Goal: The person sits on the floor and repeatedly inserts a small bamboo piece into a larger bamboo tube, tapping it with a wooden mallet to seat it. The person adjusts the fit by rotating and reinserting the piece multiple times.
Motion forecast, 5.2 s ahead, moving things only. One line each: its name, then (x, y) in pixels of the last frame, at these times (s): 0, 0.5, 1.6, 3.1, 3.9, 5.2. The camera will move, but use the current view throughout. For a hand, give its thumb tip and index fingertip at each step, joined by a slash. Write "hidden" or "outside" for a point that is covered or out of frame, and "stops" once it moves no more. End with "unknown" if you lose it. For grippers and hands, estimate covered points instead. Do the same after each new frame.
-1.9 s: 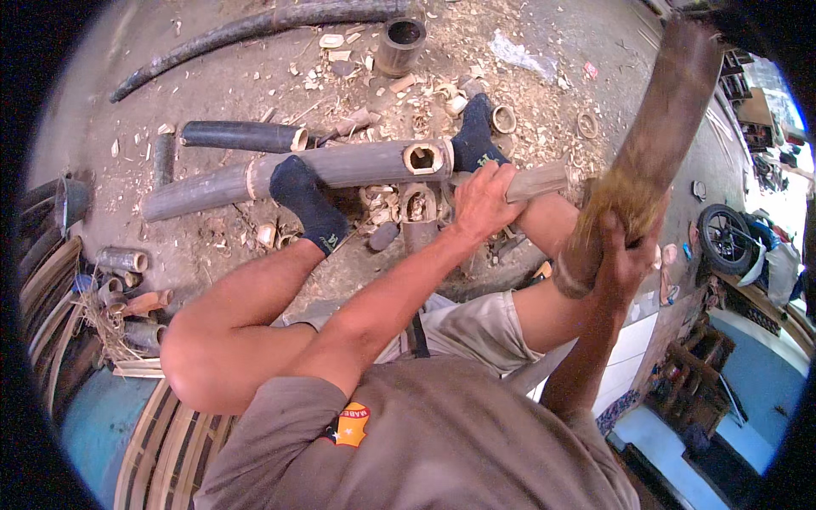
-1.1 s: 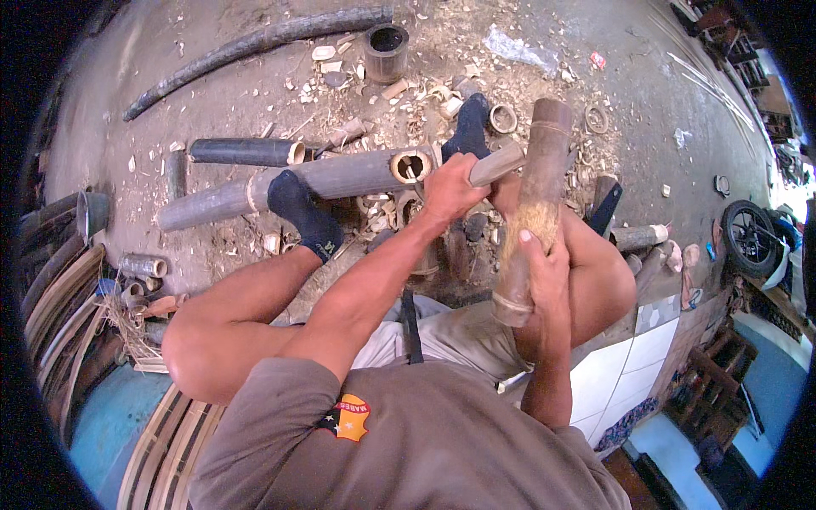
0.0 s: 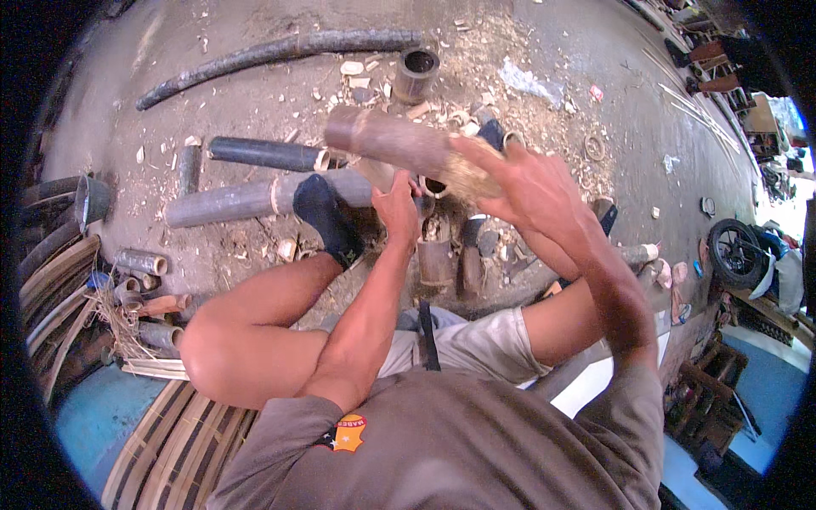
thick brown bamboo mallet with frayed middle: (427, 154) (571, 160) (482, 156) (303, 148) (624, 153) (551, 223)
chisel with pale wooden handle: (385, 178) (371, 43) (374, 158) hidden (518, 189) (492, 190)
left hand: (400, 169)/(397, 175) (379, 28)/(375, 36) (395, 150)/(393, 152) (386, 163)/(382, 158) (523, 202)/(518, 178) (499, 197)/(491, 183)
right hand: (481, 202)/(462, 139) (555, 211)/(583, 181) (480, 223)/(518, 159) (369, 169)/(308, 126) (596, 207)/(634, 182) (534, 254)/(555, 239)

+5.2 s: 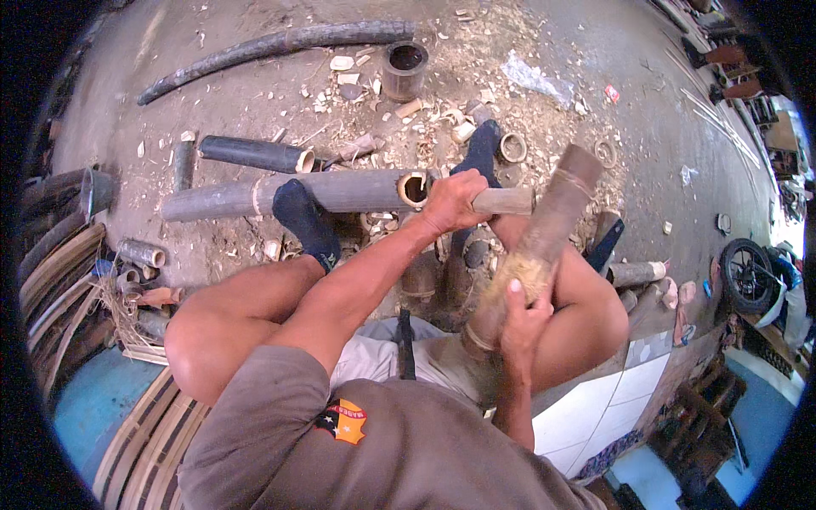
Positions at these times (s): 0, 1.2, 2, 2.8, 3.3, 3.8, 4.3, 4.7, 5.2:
thick brown bamboo mallet with frayed middle: (535, 249) (593, 197) (537, 165) stops
chisel with pale wooden handle: (482, 200) (402, 96) (340, 129) stops
carving knife with brown wooden handle: (456, 273) (456, 273) (456, 273) hidden hidden (465, 258) (464, 260) (459, 290) (432, 167)
short notched bamboo support piece: (421, 265) (421, 265) (421, 265) (429, 206) (427, 212) (420, 217) stops
left hand: (491, 207)/(482, 192) (405, 113)/(396, 89) (401, 210)/(399, 160) (377, 201)/(380, 155) (385, 214)/(382, 164) (416, 216)/(419, 161) (417, 212)/(409, 163) (414, 213)/(404, 161) (412, 221)/(403, 169)
right hand: (519, 277)/(546, 259) (609, 190)/(592, 183) (465, 193)/(483, 193) (415, 228)/(445, 224) (417, 240)/(445, 235) (446, 268)/(472, 252) (450, 270)/(471, 260) (448, 286)/(456, 259) (425, 151)/(425, 150)

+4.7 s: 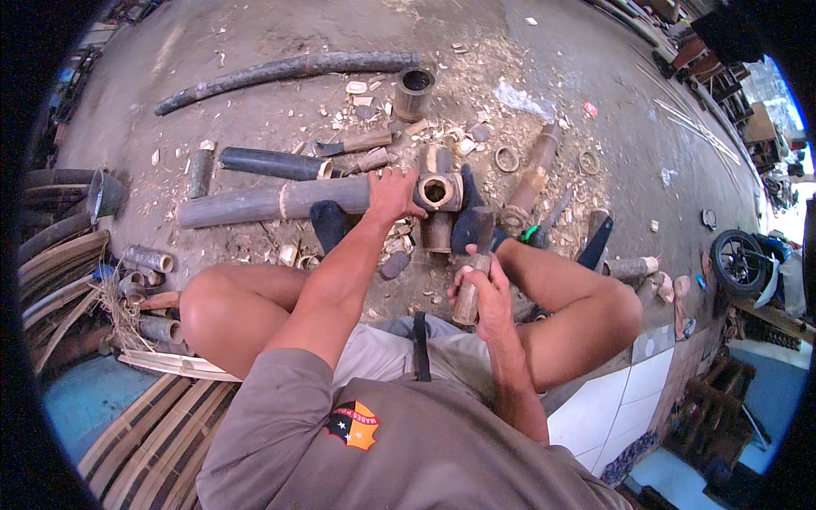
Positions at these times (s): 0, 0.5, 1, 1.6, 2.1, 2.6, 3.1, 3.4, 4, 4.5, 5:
carving knife with brown wooden handle: (474, 270) (444, 165) (431, 107) (450, 237) (430, 233) (472, 204) (439, 229) (433, 227) (428, 228) (426, 226) (465, 228)
left hand: (423, 220)/(413, 174) (422, 226)/(412, 180) (427, 228)/(416, 184) (426, 225)/(422, 185) (441, 219)/(422, 185) (454, 204)/(423, 183) (428, 217)/(412, 185) (415, 215)/(413, 182) (416, 210)/(417, 181) (428, 204)/(414, 182) (449, 206)/(413, 187)
right hand: (464, 268)/(468, 249) (436, 156)/(435, 157) (430, 97)/(425, 104) (435, 233)/(442, 229) (416, 232)/(421, 227) (463, 217)/(465, 213) (422, 236)/(428, 234) (424, 242)/(434, 243) (416, 234)/(423, 230) (415, 216)/(418, 218) (449, 233)/(455, 233)

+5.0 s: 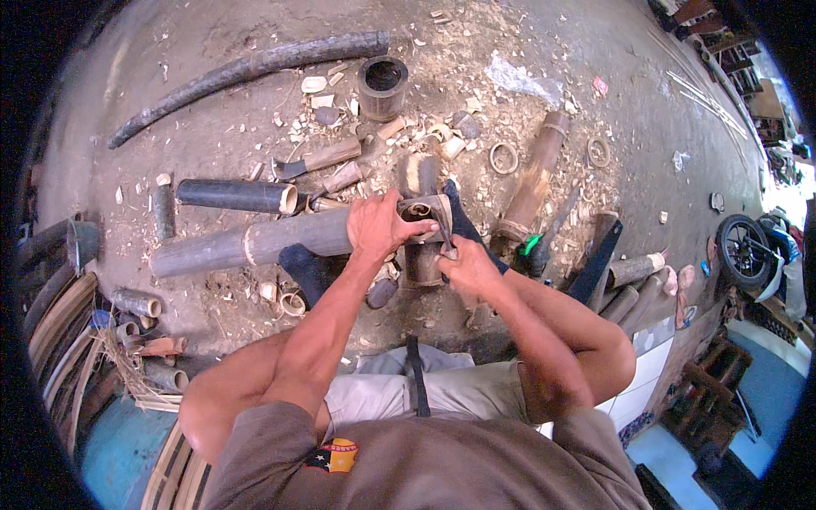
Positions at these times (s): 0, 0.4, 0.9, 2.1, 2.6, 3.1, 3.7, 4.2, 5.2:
carving knife with brown wooden handle: (455, 259) (458, 213) (402, 258) (447, 209) (490, 181) (373, 172) (473, 213) (488, 204) (457, 166)
left hand: (436, 229)/(393, 203) (431, 222)/(396, 197) (395, 240)/(378, 206) (408, 249)/(388, 203) (484, 153)/(478, 142) (351, 163)/(392, 154) (492, 198)/(491, 196) (381, 244)/(379, 189) (466, 139)/(448, 176)
right hand: (438, 260)/(445, 253) (451, 231)/(458, 221) (388, 247)/(389, 250) (444, 226)/(454, 218) (478, 183)/(465, 151) (334, 161)/(338, 155) (501, 174)/(501, 166) (530, 155)/(522, 159) (471, 128)/(476, 125)

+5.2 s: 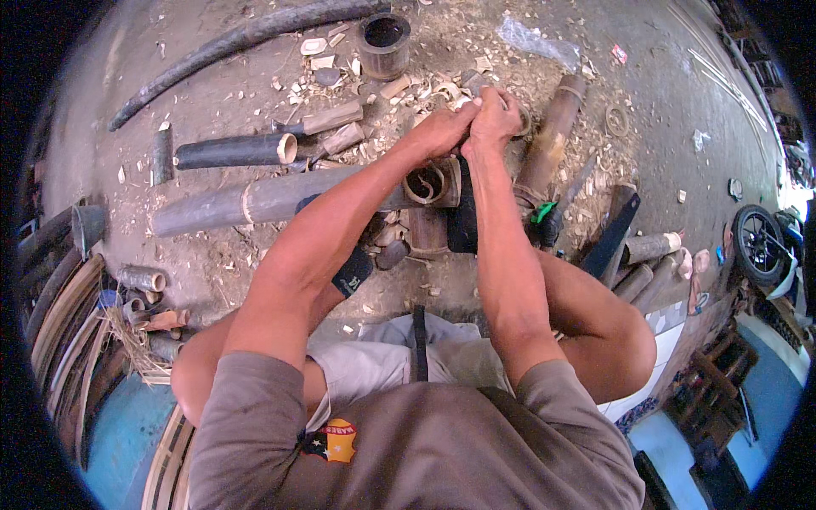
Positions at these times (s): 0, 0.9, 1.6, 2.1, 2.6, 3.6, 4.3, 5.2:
carving knife with brown wooden handle: (467, 127) (448, 125) (401, 134) (484, 184) (422, 129) (442, 130) (468, 147) (437, 141)
left hand: (476, 100)/(457, 138) (444, 106)/(442, 130) (376, 118)/(418, 130) (503, 155)/(474, 197) (409, 97)/(423, 141) (428, 105)/(454, 140) (483, 125)/(463, 170) (425, 115)/(452, 147)
right hand: (482, 89)/(487, 86) (443, 84)/(444, 84) (359, 113)/(366, 111) (515, 140)/(519, 141) (407, 78)/(419, 71) (407, 93)/(409, 89) (494, 104)/(496, 101) (410, 91)/(413, 89)

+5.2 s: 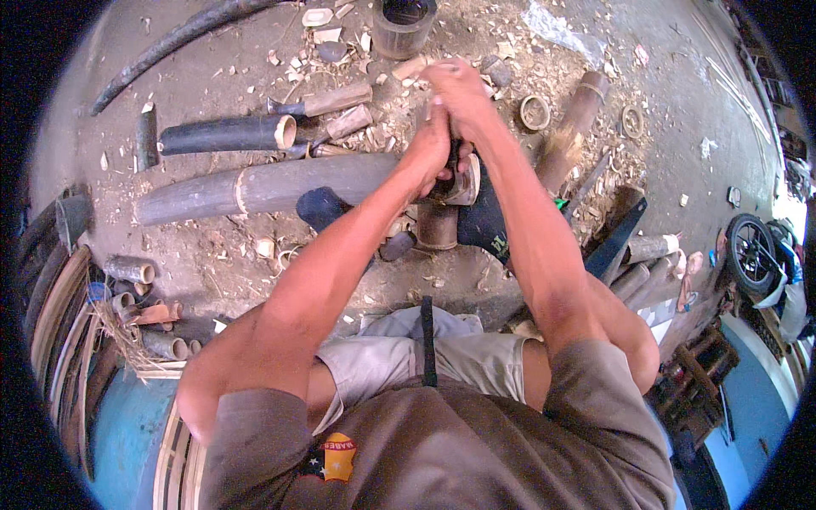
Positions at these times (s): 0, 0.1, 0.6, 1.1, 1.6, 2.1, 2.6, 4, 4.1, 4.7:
long gray bamboo tube with side hole: (302, 182) (302, 182) (302, 182) (302, 182) (302, 182) (289, 198) (294, 202) (299, 198) stops
carving knife with brown wooden handle: (451, 130) (481, 131) (479, 131) (381, 174) (530, 161) (453, 230) (433, 218) (478, 220) (486, 214) (488, 166)
left hand: (441, 102)/(468, 138) (478, 108)/(483, 155) (492, 116)/(471, 150) (375, 165)/(393, 160) (556, 115)/(517, 131) (421, 202)/(414, 142) (456, 209)/(422, 153) (464, 189)/(419, 151) (465, 184)/(419, 152) (456, 173)/(426, 158)
right hand: (425, 73)/(427, 71) (475, 77)/(479, 75) (506, 81)/(508, 80) (310, 172)/(310, 166) (537, 178)/(557, 145) (436, 230)/(450, 213) (414, 218)/(426, 207) (461, 220)/(463, 217) (467, 218)/(466, 214) (481, 195)/(484, 178)

